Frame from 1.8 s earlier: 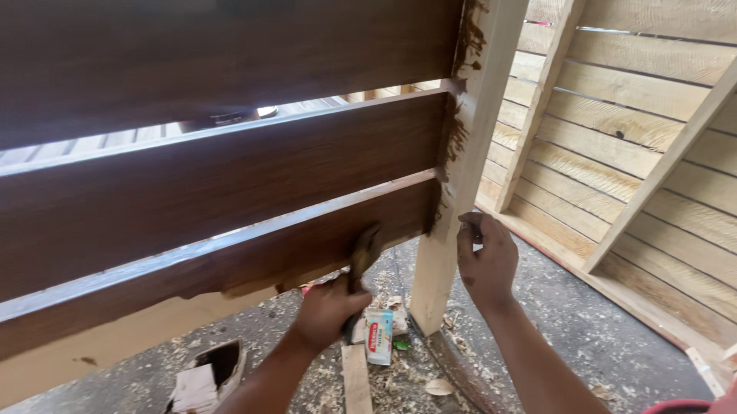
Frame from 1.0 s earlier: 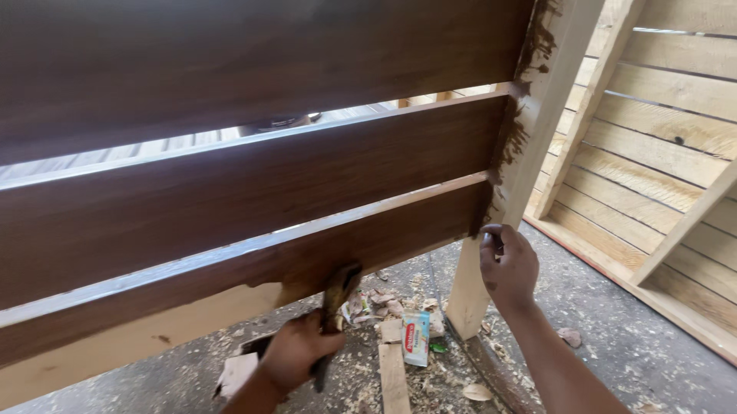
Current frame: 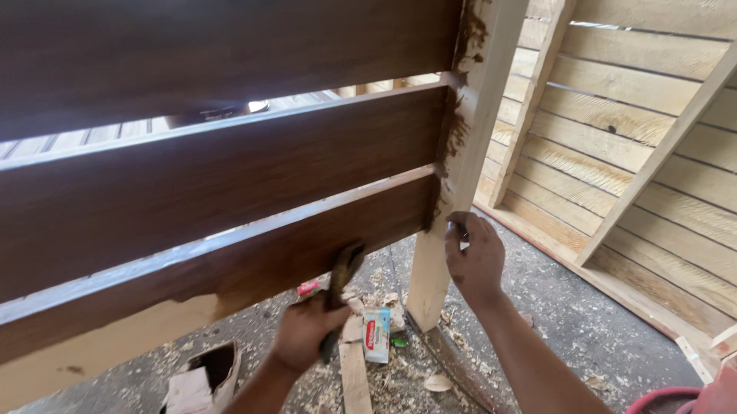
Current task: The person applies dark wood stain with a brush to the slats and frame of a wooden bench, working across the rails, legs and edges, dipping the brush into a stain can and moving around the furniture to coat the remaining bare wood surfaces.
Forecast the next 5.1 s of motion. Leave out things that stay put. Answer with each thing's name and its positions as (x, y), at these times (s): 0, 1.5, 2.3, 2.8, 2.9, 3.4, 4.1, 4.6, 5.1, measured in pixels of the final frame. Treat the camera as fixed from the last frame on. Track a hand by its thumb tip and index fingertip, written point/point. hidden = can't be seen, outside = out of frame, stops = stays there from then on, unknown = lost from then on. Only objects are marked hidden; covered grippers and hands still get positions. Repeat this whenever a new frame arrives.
stain-soaked paintbrush: (337, 285) (334, 284) (247, 309) (424, 224) (420, 228) (178, 316) (423, 209) (240, 295) (249, 319)
left hand: (342, 322)/(349, 314) (334, 321)/(338, 313) (244, 326)/(258, 324) (433, 253)/(441, 246) (430, 253)/(439, 245) (165, 338)/(183, 337) (432, 241)/(433, 230) (235, 336)/(238, 318) (249, 341)/(252, 332)
right hand: (452, 228)/(453, 219) (469, 217)/(467, 211) (445, 222)/(443, 215) (479, 218)/(478, 212) (473, 216)/(473, 210) (450, 216)/(451, 208) (476, 218)/(475, 211) (459, 217)/(459, 210) (461, 224)/(460, 216)

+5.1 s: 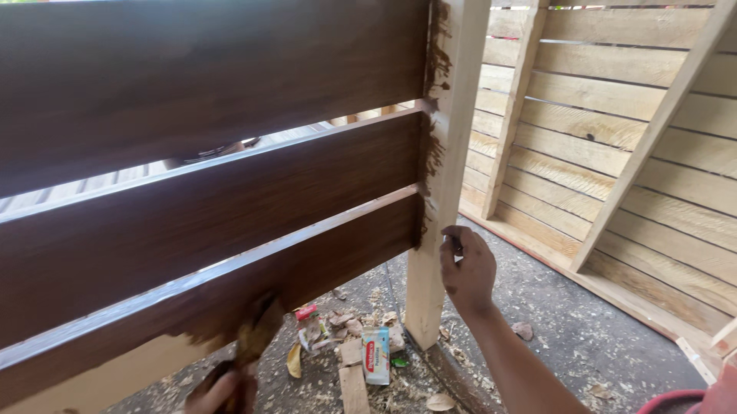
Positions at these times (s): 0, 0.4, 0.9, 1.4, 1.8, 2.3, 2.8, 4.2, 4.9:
stain-soaked paintbrush: (249, 347) (398, 268) (297, 321) outside outside (197, 395) (263, 269) outside outside
left hand: (249, 369)/(252, 360) (410, 289)/(417, 281) (295, 373)/(299, 344) outside outside outside/(171, 405) (248, 304)/(244, 302) outside outside
right hand: (449, 239)/(448, 232) (463, 232)/(462, 227) (442, 232)/(442, 227) (373, 244)/(371, 240) (333, 253)/(331, 248) (347, 249)/(346, 244) (359, 246)/(359, 241) (281, 270)/(285, 272) (266, 286)/(265, 279)

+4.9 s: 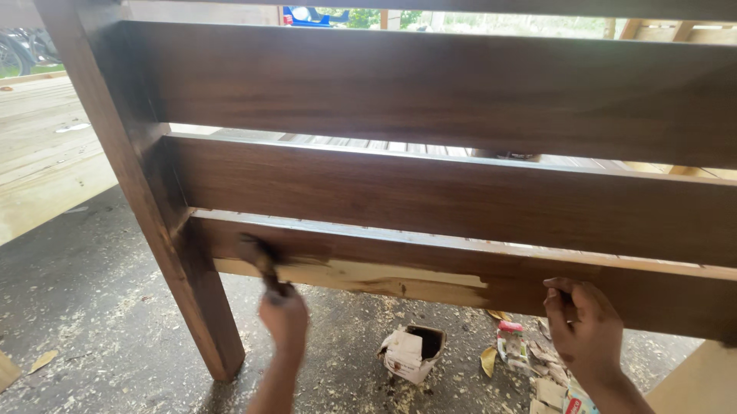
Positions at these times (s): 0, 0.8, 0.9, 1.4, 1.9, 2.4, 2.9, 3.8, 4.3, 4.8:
stain-soaked paintbrush: (266, 267) (546, 328) (498, 308) (321, 281) (347, 285) (575, 345) (396, 296) (299, 284) (356, 287) (351, 285)
left hand: (290, 281)/(295, 290) (538, 365)/(537, 354) (475, 352)/(475, 335) (297, 320)/(299, 300) (388, 317)/(380, 306) (573, 391)/(555, 349) (366, 306)/(395, 285) (291, 304)/(290, 292) (333, 300)/(333, 286) (335, 297)/(320, 296)
right hand: (553, 291)/(551, 284) (664, 308)/(663, 301) (661, 306)/(657, 300) (594, 293)/(591, 293) (617, 301)/(615, 299) (648, 308)/(646, 303) (672, 307)/(667, 305) (598, 290)/(593, 287) (503, 286)/(500, 283) (503, 280)/(500, 275)

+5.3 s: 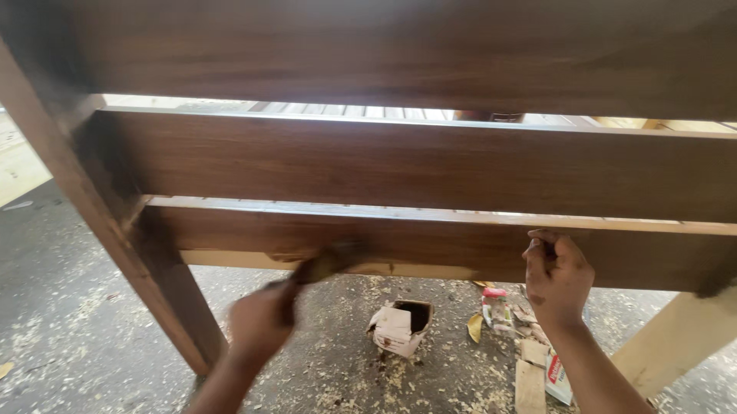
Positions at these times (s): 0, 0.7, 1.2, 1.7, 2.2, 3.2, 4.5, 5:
stain-soaked paintbrush: (313, 268) (323, 271) (217, 275) (204, 272) (286, 324) (239, 247) (193, 293) (339, 286)
left hand: (291, 293)/(302, 282) (352, 297)/(322, 280) (235, 281)/(243, 282) (224, 281)/(243, 290) (285, 343)/(289, 356) (216, 229)/(209, 232) (208, 314)/(188, 300) (356, 306)/(350, 290)
right hand: (537, 240)/(533, 238) (556, 255)/(552, 252) (501, 262)/(497, 257) (456, 271)/(454, 265) (428, 271)/(428, 267) (445, 249)/(443, 249) (454, 260)/(452, 256) (500, 264)/(496, 258)

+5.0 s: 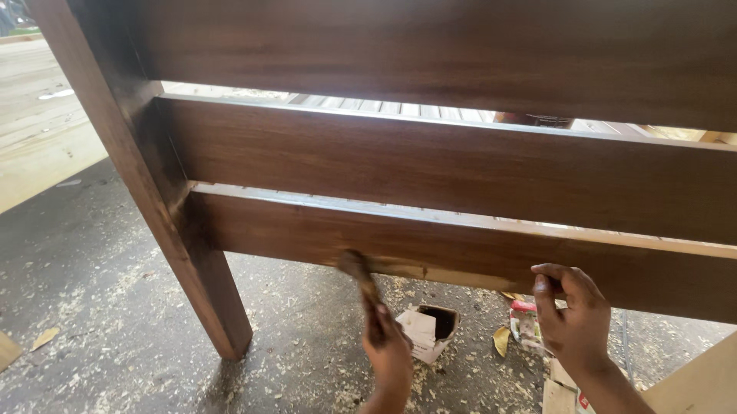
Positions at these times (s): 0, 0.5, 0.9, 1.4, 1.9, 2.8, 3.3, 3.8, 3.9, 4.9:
stain-soaked paintbrush: (366, 286) (296, 294) (377, 283) (381, 275) (296, 291) (381, 275) (494, 284) (314, 269) (314, 270) (415, 284)
left hand: (383, 308)/(376, 291) (268, 320)/(286, 301) (353, 303)/(375, 292) (358, 295)/(375, 286) (258, 323)/(286, 284) (356, 297)/(381, 279) (470, 311)/(491, 288) (284, 289)/(313, 267) (288, 292)/(315, 270) (397, 308)/(418, 295)
right hand: (541, 278)/(537, 271) (550, 275)/(546, 268) (548, 273)/(545, 267) (565, 275)/(560, 269) (549, 269)/(545, 263) (543, 270)/(541, 265) (599, 271)/(594, 266) (594, 270)/(589, 265) (596, 273)/(591, 268) (664, 284)/(656, 279)

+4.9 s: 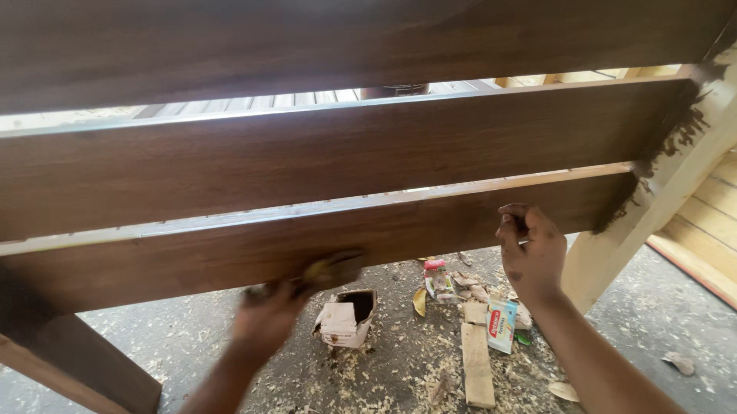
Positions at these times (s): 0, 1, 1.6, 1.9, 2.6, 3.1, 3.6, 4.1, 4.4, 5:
stain-soaked paintbrush: (316, 276) (509, 241) (472, 237) (330, 258) (49, 340) (156, 309) (145, 275) (258, 256) (50, 268) (87, 253)
left hand: (302, 306)/(321, 286) (501, 264)/(508, 245) (458, 266)/(472, 243) (307, 295)/(329, 265) (50, 378)/(59, 347) (183, 331)/(148, 314) (183, 280)/(187, 280) (286, 263)/(287, 252) (87, 271)/(94, 269) (100, 242)/(113, 241)
right hand: (507, 218)/(502, 215) (624, 231)/(618, 226) (592, 226)/(589, 221) (513, 225)/(511, 221) (462, 229)/(461, 224) (426, 237)/(425, 232) (433, 235)/(430, 229) (459, 228)/(455, 222) (450, 227)/(446, 222) (439, 225)/(437, 221)

